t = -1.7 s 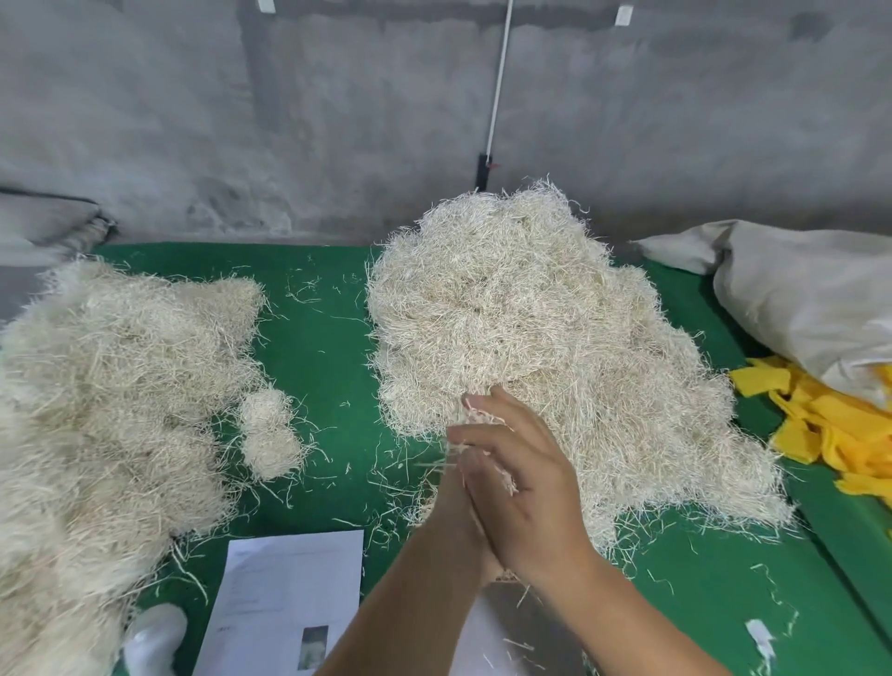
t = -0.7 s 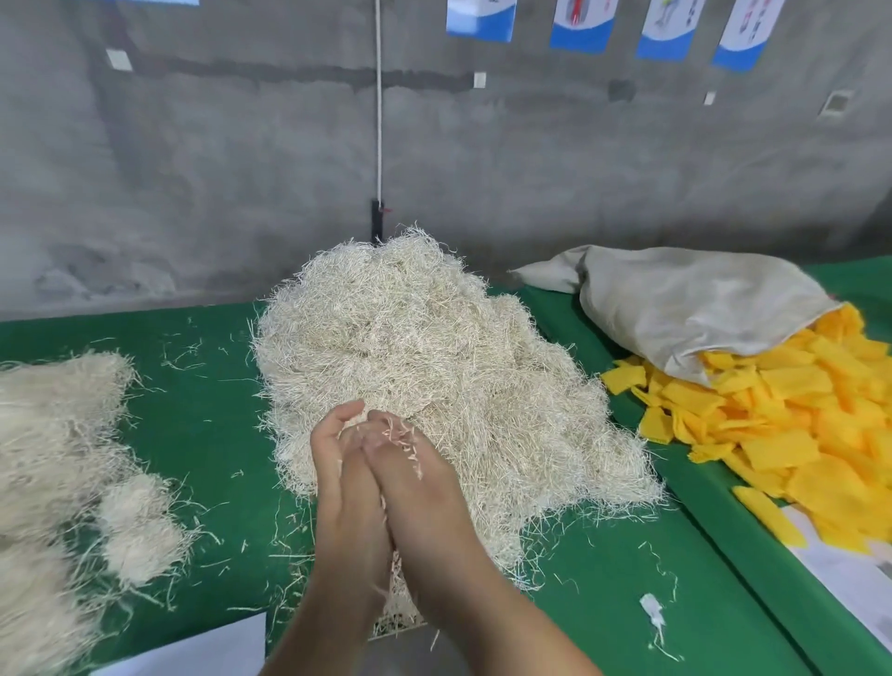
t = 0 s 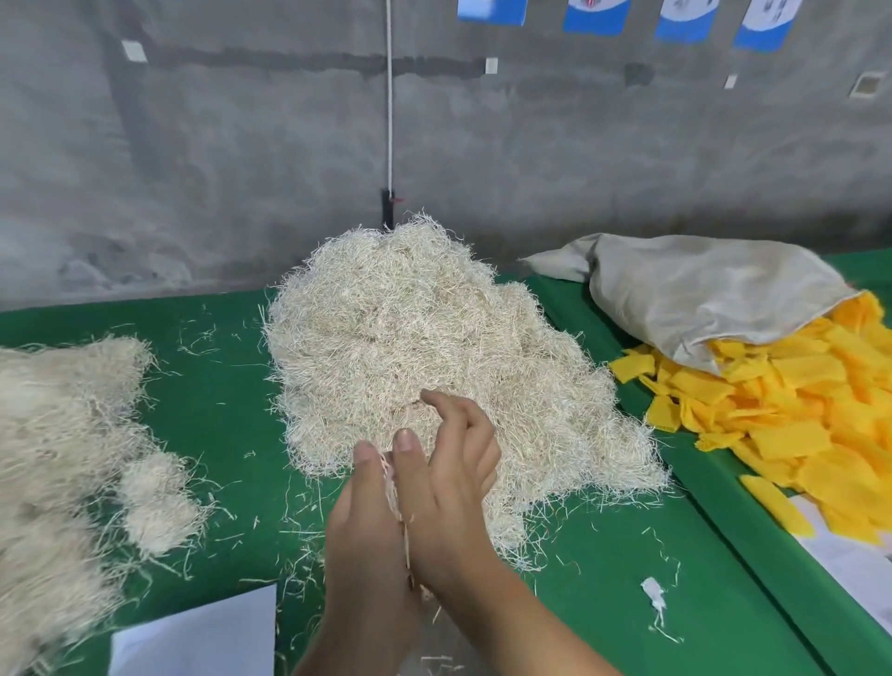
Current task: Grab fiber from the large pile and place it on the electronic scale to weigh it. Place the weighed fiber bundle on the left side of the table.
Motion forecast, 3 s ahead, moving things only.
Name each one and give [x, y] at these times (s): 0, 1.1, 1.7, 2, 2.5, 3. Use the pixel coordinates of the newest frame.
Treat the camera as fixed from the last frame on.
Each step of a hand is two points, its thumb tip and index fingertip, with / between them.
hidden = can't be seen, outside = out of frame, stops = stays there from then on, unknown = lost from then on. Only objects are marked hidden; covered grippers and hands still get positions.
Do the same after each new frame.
small bundle of pale fiber: [397, 495] [378, 450] outside stops
small bundle of pale fiber: hidden hidden hidden hidden [421, 511] [387, 482]
left hand: [364, 439]/[411, 447] [355, 422]/[382, 431] [41, 540]/outside [344, 555]/[342, 541] [397, 558]/[388, 535] [387, 501]/[372, 463]
right hand: [402, 432]/[406, 398] [347, 475]/[362, 397] [341, 534]/[334, 488] [433, 536]/[419, 500] [453, 560]/[444, 497] [430, 529]/[410, 485]

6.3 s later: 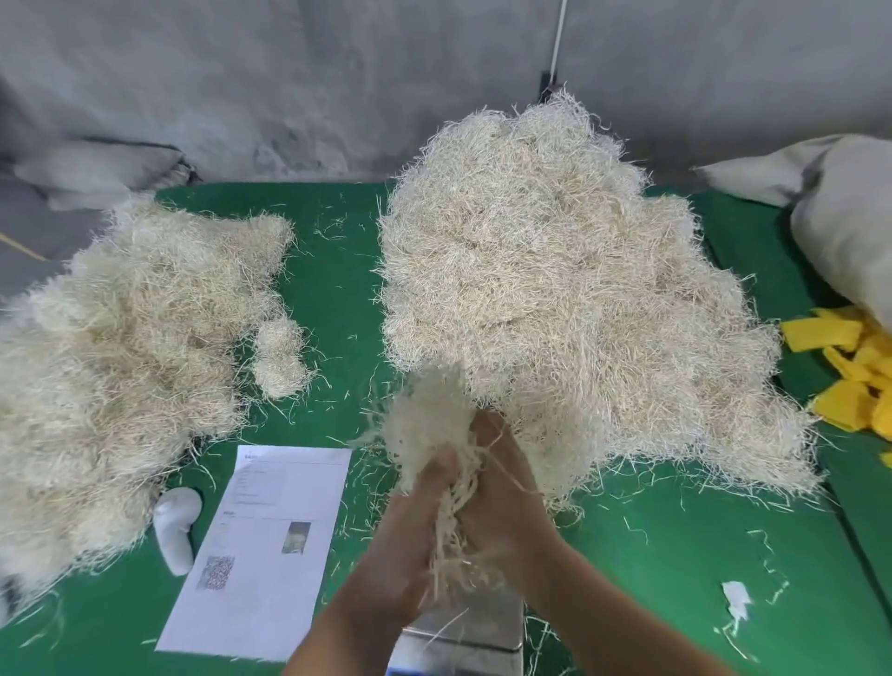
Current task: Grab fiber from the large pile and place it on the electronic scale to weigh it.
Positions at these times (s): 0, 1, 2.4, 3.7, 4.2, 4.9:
small bundle of pale fiber: [435, 443] [340, 471] [435, 591] [435, 591] [457, 577] [450, 530]
left hand: [434, 440]/[478, 457] [335, 450]/[353, 458] [377, 525]/[344, 487] [419, 586]/[423, 511] [477, 612]/[460, 507] [392, 557]/[393, 521]
right hand: [451, 461]/[433, 433] [629, 403]/[614, 393] [491, 620]/[518, 488] [462, 612]/[481, 510] [482, 568]/[472, 562] [551, 467]/[537, 465]

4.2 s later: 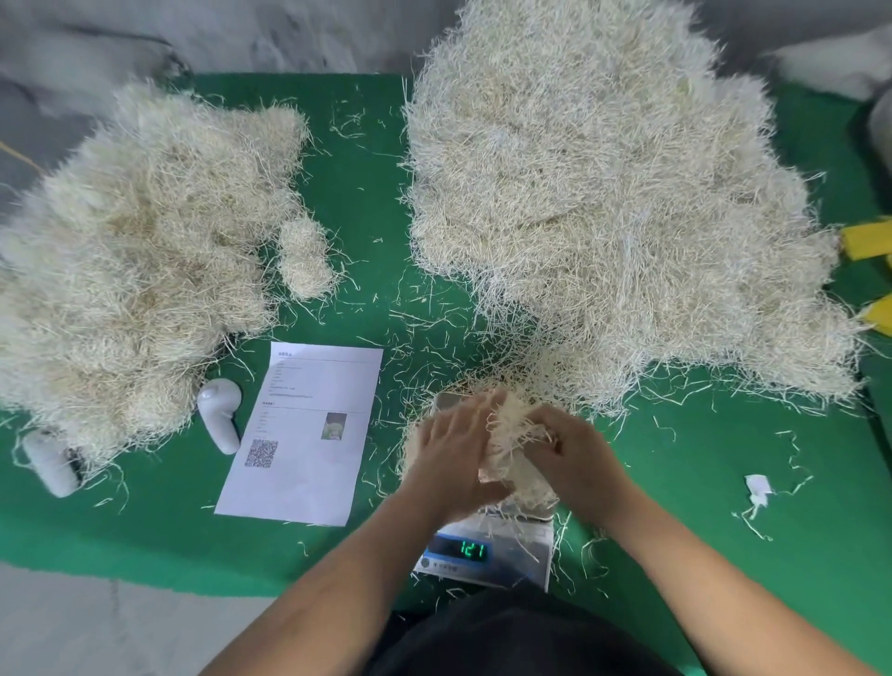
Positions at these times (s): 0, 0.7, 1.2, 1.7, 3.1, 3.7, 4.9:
small bundle of pale fiber: [505, 446] [496, 406] [507, 419] [466, 429] [525, 369] [512, 436] [512, 436]
left hand: [515, 484]/[501, 393] [433, 437]/[435, 403] [455, 449]/[462, 447] [430, 454]/[431, 423] [496, 415]/[500, 384] [505, 403]/[477, 351] [478, 422]/[476, 385]
right hand: [524, 445]/[514, 438] [598, 353]/[582, 353] [609, 328]/[593, 331] [674, 249]/[665, 242] [548, 381]/[546, 361] [543, 471]/[560, 392] [539, 450]/[543, 389]

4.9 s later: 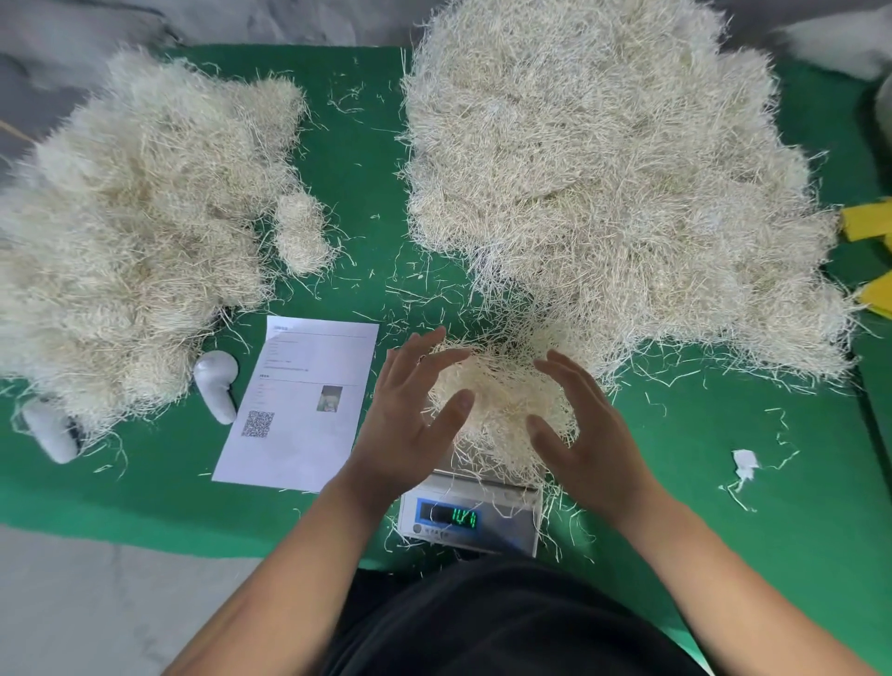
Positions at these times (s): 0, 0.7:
left hand: [467, 388]/[467, 353] [501, 399]/[480, 357]
right hand: [527, 417]/[533, 358] [498, 459]/[501, 391]

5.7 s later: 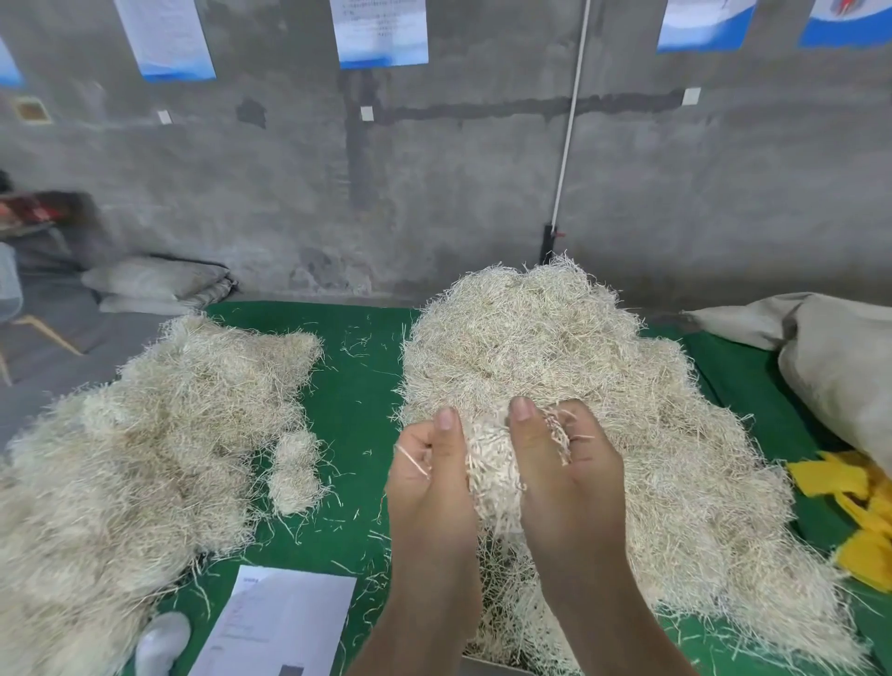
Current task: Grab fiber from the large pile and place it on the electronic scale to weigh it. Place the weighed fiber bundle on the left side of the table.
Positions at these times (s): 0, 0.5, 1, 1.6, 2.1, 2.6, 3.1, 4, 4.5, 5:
small bundle of pale fiber: [495, 460] [450, 506] [114, 418] stops
small bundle of pale fiber: hidden hidden hidden hidden [566, 567] [498, 538] [470, 575] [488, 574] [502, 552] [427, 510]
left hand: [465, 414]/[478, 424] [452, 480]/[450, 467] [188, 449]/[162, 416] [520, 596]/[511, 551] [603, 629]/[564, 543] [508, 567]/[487, 541] [479, 605]/[473, 580] [487, 588]/[470, 609] [502, 564]/[497, 583] [422, 525]/[417, 519]

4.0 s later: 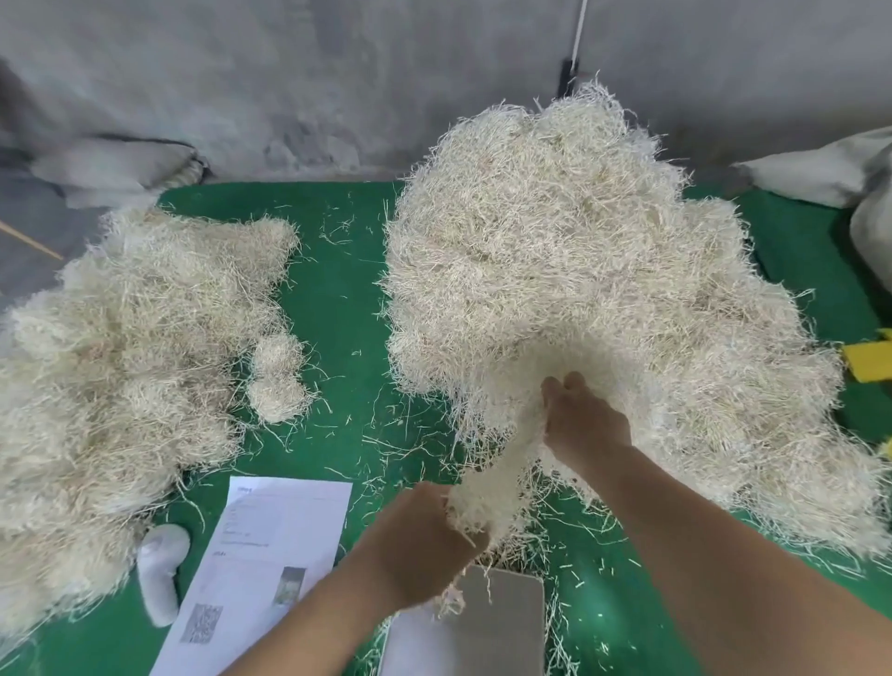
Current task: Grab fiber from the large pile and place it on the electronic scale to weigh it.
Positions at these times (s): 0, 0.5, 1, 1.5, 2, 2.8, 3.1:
small bundle of pale fiber: [485, 505] [502, 483] [413, 428] [454, 486] [462, 618] [441, 654] [441, 654]
left hand: [484, 519]/[463, 547] [502, 495]/[495, 523] [407, 446]/[402, 438] [465, 469]/[482, 464] [455, 587]/[460, 570] [345, 633]/[361, 593] [424, 660]/[419, 581]
right hand: [566, 420]/[555, 395] [559, 412]/[540, 406] [566, 447]/[572, 409] [509, 503]/[499, 477] [440, 646]/[466, 535] outside/[511, 574] outside/[472, 576]

